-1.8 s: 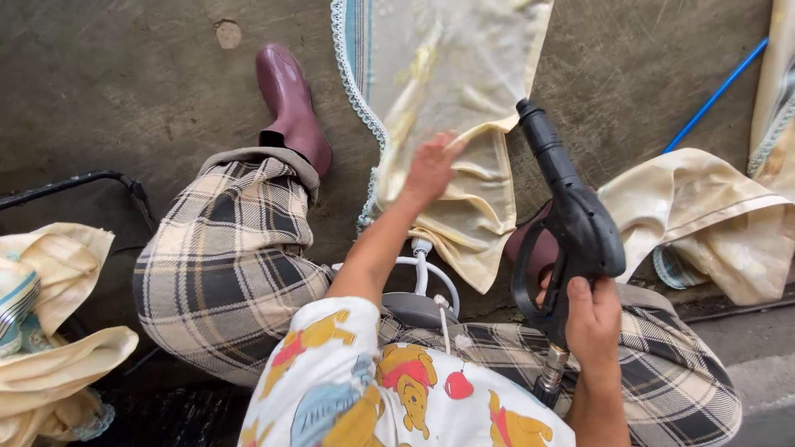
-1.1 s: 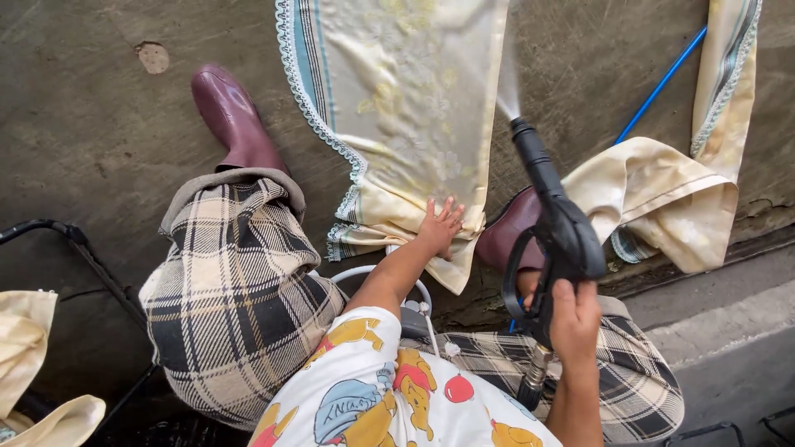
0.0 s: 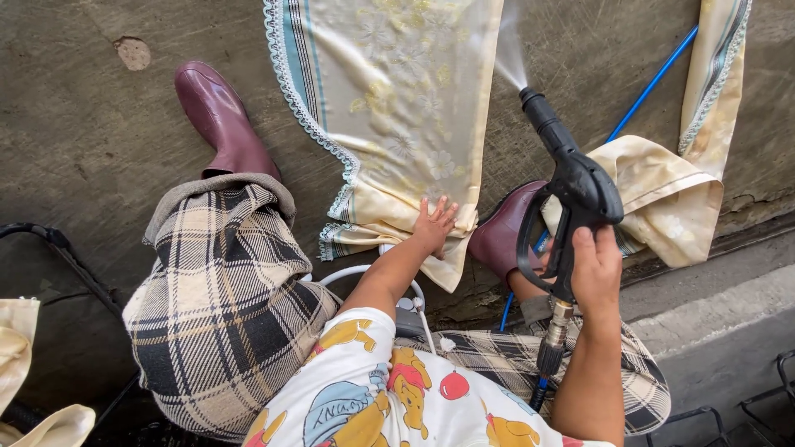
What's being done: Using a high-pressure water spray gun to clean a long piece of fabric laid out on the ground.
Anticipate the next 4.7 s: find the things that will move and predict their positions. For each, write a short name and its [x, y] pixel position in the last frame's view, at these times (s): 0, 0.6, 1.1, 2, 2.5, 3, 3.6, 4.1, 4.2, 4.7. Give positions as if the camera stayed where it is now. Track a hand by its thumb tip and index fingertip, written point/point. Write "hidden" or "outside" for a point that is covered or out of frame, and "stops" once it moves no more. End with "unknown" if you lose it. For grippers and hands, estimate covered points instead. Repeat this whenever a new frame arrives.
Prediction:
black pressure spray gun: [579, 190] [583, 228] [546, 196] [501, 218] [512, 239] [459, 227] [470, 217] [470, 214] [488, 224] [479, 207]
cream floral fabric with blue lace trim: [397, 130] [397, 131] [398, 132] [399, 138] [403, 134] [398, 126] [395, 121] [404, 137] [411, 135] [413, 142]
left hand: [442, 258]/[453, 220] [440, 257]/[452, 219] [441, 258]/[452, 220] [443, 260]/[454, 221] [445, 260]/[457, 223] [449, 263]/[456, 224] [423, 184]/[413, 142] [447, 217]/[433, 172] [452, 227]/[436, 181] [460, 241]/[443, 196]
right hand: [574, 223]/[568, 225] [572, 267]/[566, 262] [547, 237]/[541, 239] [509, 258]/[505, 261] [517, 282]/[510, 283] [479, 274]/[475, 252] [483, 263]/[483, 254] [485, 265]/[477, 254] [502, 274]/[491, 261] [491, 248]/[487, 227]

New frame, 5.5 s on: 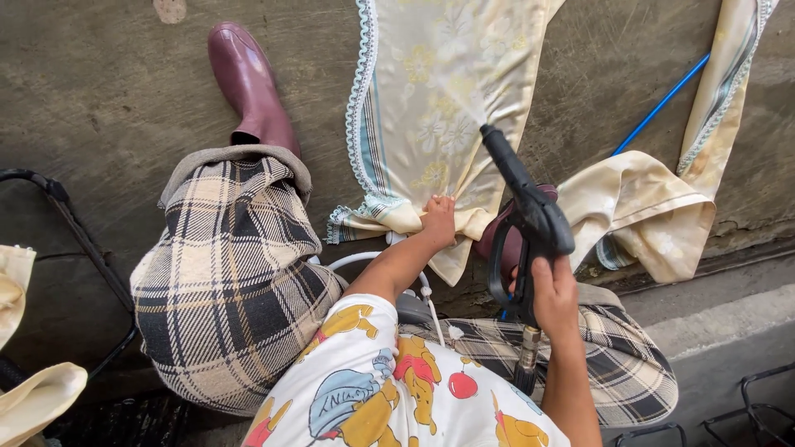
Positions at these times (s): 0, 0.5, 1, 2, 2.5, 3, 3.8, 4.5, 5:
black pressure spray gun: [538, 217] [576, 244] [615, 190] [631, 159] [612, 203] [591, 194] [489, 180] [484, 186] [533, 205]
cream floral fabric with blue lace trim: [435, 124] [437, 126] [437, 126] [435, 123] [440, 114] [439, 123] [419, 137] [419, 133] [429, 118]
left hand: [457, 244]/[449, 198] [451, 246]/[448, 208] [447, 246]/[447, 212] [455, 217]/[447, 217] [455, 214]/[451, 215] [459, 209]/[453, 213] [465, 218]/[454, 216] [465, 264]/[456, 241] [473, 164]/[482, 147]
right hand: [540, 253]/[529, 258] [579, 282]/[570, 280] [609, 226]/[596, 224] [633, 210]/[628, 198] [597, 244]/[592, 238] [575, 246]/[578, 234] [502, 226]/[497, 204] [498, 237]/[502, 204] [527, 250]/[532, 227]

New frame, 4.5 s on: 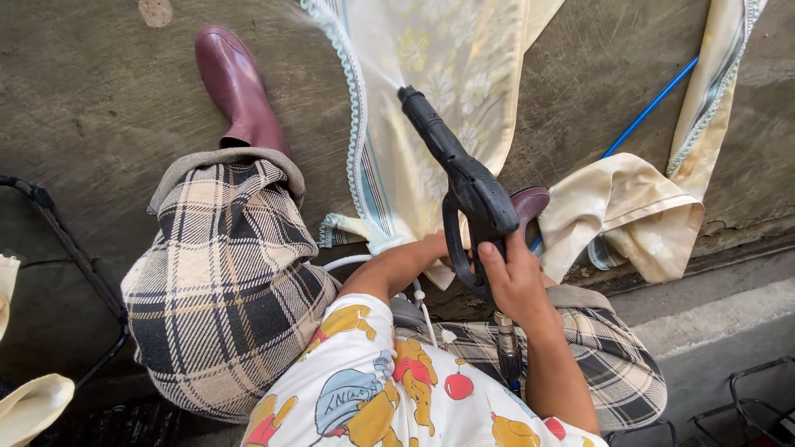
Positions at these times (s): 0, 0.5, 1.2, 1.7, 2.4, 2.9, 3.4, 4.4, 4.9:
black pressure spray gun: [476, 194] [523, 211] [570, 214] [589, 211] [589, 188] [544, 234] [564, 235] [480, 238] [452, 205]
cream floral fabric with blue lace trim: [410, 137] [419, 122] [418, 119] [408, 125] [412, 124] [405, 129] [405, 132] [407, 128] [429, 119]
left hand: [457, 267]/[447, 244] [464, 168]/[472, 151] [425, 228]/[445, 185] [454, 188]/[467, 151] [445, 218]/[459, 178] [437, 232]/[446, 215] [438, 232]/[446, 215] [430, 222]/[444, 206] [417, 194]/[440, 192]
right hand: [490, 244]/[493, 210] [519, 257]/[523, 234] [561, 255]/[558, 249] [587, 253]/[578, 250] [589, 231]/[579, 235] [537, 272]/[538, 260] [553, 282]/[555, 272] [488, 281]/[485, 278] [467, 251]/[467, 224]

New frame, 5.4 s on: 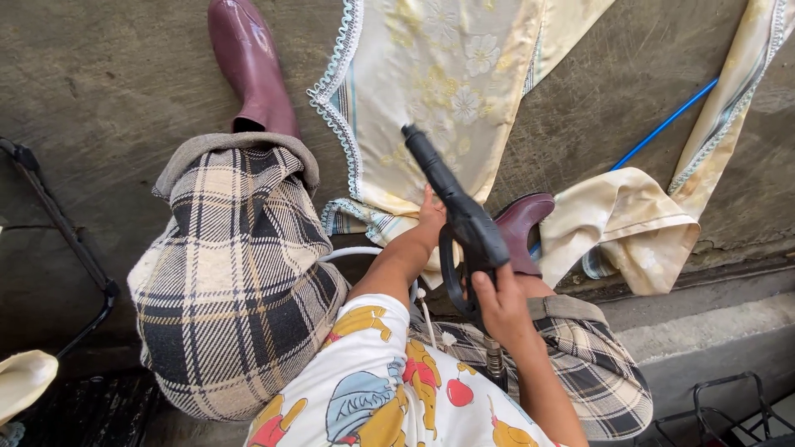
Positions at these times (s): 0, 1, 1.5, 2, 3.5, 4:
black pressure spray gun: [470, 226] [478, 222] [540, 221] [562, 233] [583, 249] [582, 258]
cream floral fabric with blue lace trim: [429, 112] [424, 118] [414, 125] [415, 125] [424, 121] [421, 130]
left hand: [424, 184]/[448, 188] [448, 217]/[454, 198] [452, 227]/[448, 229] [462, 189]/[475, 159] [428, 232]/[448, 202] [453, 188]/[461, 175]
right hand: [475, 275]/[478, 261] [487, 271]/[488, 243] [528, 273]/[531, 251] [560, 285]/[557, 262] [568, 286]/[565, 281] [559, 299]/[559, 290]

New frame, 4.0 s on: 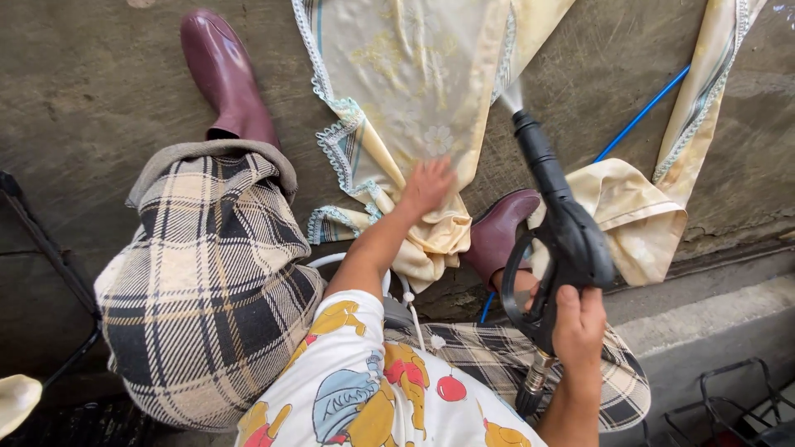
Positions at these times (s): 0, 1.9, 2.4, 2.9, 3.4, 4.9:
black pressure spray gun: [571, 240] [467, 216] [463, 234] [467, 181] [496, 205] [494, 230]
cream floral fabric with blue lace trim: [410, 130] [436, 101] [429, 110] [415, 127] stops
left hand: [444, 186]/[451, 173] [436, 181]/[445, 160] [411, 153]/[425, 138] [437, 177]/[451, 160] [435, 171]/[449, 164] [458, 215]/[454, 222]
right hand: [551, 281]/[551, 273] [475, 265]/[476, 247] [474, 272]/[481, 251] [470, 232]/[474, 219] [487, 252]/[492, 236] [505, 274]/[501, 271]

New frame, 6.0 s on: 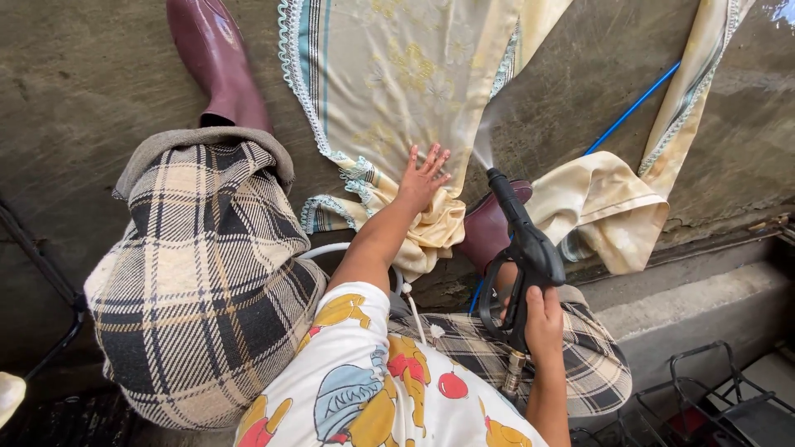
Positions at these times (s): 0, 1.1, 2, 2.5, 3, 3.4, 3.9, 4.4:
black pressure spray gun: [532, 252] [532, 254] [532, 250] [549, 245] [585, 239] [562, 232] [591, 231] [547, 246]
cream floral fabric with blue lace trim: [397, 124] [394, 125] [399, 121] [395, 122] [403, 117] [401, 118] [405, 112] [409, 110]
left hand: [426, 202]/[448, 174] [425, 202]/[440, 194] [411, 202]/[441, 193] [431, 192]/[430, 191] [440, 230]/[438, 234] [453, 183]/[455, 165] [426, 202]/[443, 166] [420, 205]/[439, 177]
right hand: [536, 290]/[527, 288] [527, 289]/[521, 294] [531, 301]/[524, 287] [543, 285]/[538, 275] [566, 282]/[562, 266] [547, 271]/[546, 265] [577, 278]/[573, 262] [540, 295]/[533, 279]

